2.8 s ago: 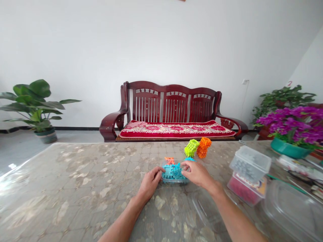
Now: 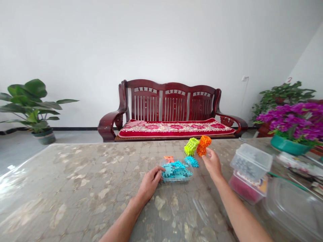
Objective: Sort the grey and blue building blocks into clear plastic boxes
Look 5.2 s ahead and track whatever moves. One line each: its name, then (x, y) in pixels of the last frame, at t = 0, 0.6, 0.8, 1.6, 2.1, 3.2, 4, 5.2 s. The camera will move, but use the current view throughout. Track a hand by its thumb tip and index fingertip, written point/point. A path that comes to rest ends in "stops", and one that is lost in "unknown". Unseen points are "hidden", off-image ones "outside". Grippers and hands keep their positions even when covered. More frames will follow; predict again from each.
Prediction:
blue interlocking block piece: (191, 161) (191, 161) (190, 160) (186, 158) (181, 164) (178, 169) (175, 168) (178, 168)
right hand: (203, 155)/(204, 148) (188, 165)/(191, 153) (188, 163)/(189, 156) (186, 163)/(186, 151) (185, 167)/(184, 156) (182, 167)/(180, 164) (175, 167)/(175, 164) (182, 166)/(179, 165)

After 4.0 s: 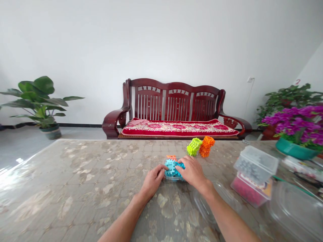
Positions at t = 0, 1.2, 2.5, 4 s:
left hand: (164, 169)/(168, 171) (163, 170)/(167, 170) (164, 170)/(167, 171) (167, 178)/(168, 164)
right hand: (177, 166)/(178, 164) (185, 165)/(182, 165) (194, 167)/(191, 164) (208, 177)/(201, 169)

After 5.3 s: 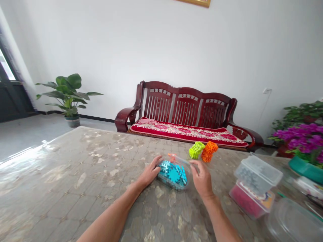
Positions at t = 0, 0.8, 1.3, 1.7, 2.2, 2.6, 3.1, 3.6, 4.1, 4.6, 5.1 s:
shallow clear plastic box of blue blocks: (173, 176) (169, 180) (170, 181) (171, 183) (169, 181) (170, 182) (170, 182) (171, 180) (172, 183) (172, 182) (176, 184)
clear plastic lid: (181, 165) (173, 174) (172, 174) (172, 178) (170, 177) (171, 178) (171, 178) (172, 177) (172, 180) (173, 179) (177, 181)
left hand: (159, 169)/(162, 157) (162, 162)/(164, 156) (161, 166)/(165, 158) (161, 168)/(166, 160) (162, 166)/(165, 162) (163, 164)/(165, 161) (163, 165)/(168, 160) (163, 166)/(167, 161) (169, 170)/(172, 170) (169, 165)/(171, 162) (168, 167)/(169, 163)
right hand: (195, 165)/(192, 163) (178, 188)/(172, 182) (173, 193)/(170, 187) (178, 177)/(178, 163) (169, 190)/(174, 169) (169, 193)/(173, 170) (168, 192)/(172, 170) (167, 193)/(173, 171) (167, 198)/(172, 169) (168, 193)/(171, 169) (193, 178)/(186, 171)

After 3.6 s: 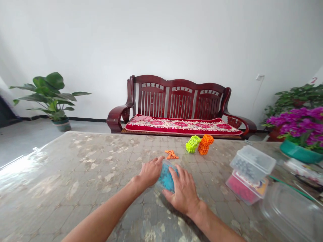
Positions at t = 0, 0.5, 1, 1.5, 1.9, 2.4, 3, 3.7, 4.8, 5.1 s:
shallow clear plastic box of blue blocks: (169, 178) (169, 181) (170, 179) (174, 181) (174, 181) (173, 180) (175, 183) (176, 185) (177, 186) (179, 187)
clear plastic lid: (170, 175) (170, 177) (170, 176) (174, 178) (174, 178) (173, 177) (175, 180) (176, 183) (178, 184) (180, 185)
left hand: (160, 165)/(164, 159) (166, 168)/(169, 167) (166, 163)/(168, 160) (164, 165)/(166, 160) (164, 165)/(166, 160) (163, 163)/(165, 159) (165, 166)/(165, 161) (166, 170)/(168, 162) (166, 168)/(167, 164) (167, 167)/(171, 163)
right hand: (166, 191)/(170, 169) (166, 196)/(169, 167) (166, 192)/(168, 167) (190, 174)/(183, 167) (191, 176)/(186, 167) (190, 174)/(184, 169) (190, 171)/(186, 168) (189, 172)/(185, 168) (193, 173)/(188, 169) (194, 172)/(189, 169)

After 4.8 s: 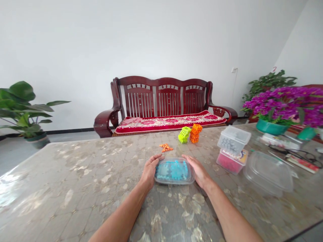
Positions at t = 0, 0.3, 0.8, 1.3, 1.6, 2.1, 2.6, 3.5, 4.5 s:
shallow clear plastic box of blue blocks: (174, 172) (176, 172) (177, 174) (178, 174) (178, 175) (179, 175) stops
clear plastic lid: (174, 170) (176, 170) (177, 172) (178, 172) (178, 173) (179, 173) stops
left hand: (161, 158)/(162, 155) (162, 157)/(165, 154) (166, 160)/(169, 158) (165, 159)/(168, 158) (166, 159)/(169, 158) (169, 160)/(169, 157) (169, 162)/(170, 160) stops
right hand: (186, 158)/(182, 156) (187, 156)/(183, 156) (185, 155)/(181, 156) (187, 157)/(184, 158) (189, 158)/(187, 160) (188, 159)/(184, 159) (188, 159)/(185, 157) (186, 160)/(185, 161) (185, 160)/(184, 164)

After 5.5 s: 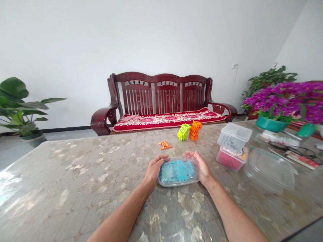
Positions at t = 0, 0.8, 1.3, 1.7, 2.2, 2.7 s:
right hand: (196, 150)/(187, 153) (187, 157)/(184, 154) (187, 156)/(184, 154) (188, 156)/(184, 154) (190, 154)/(185, 152) (191, 154)/(188, 151)

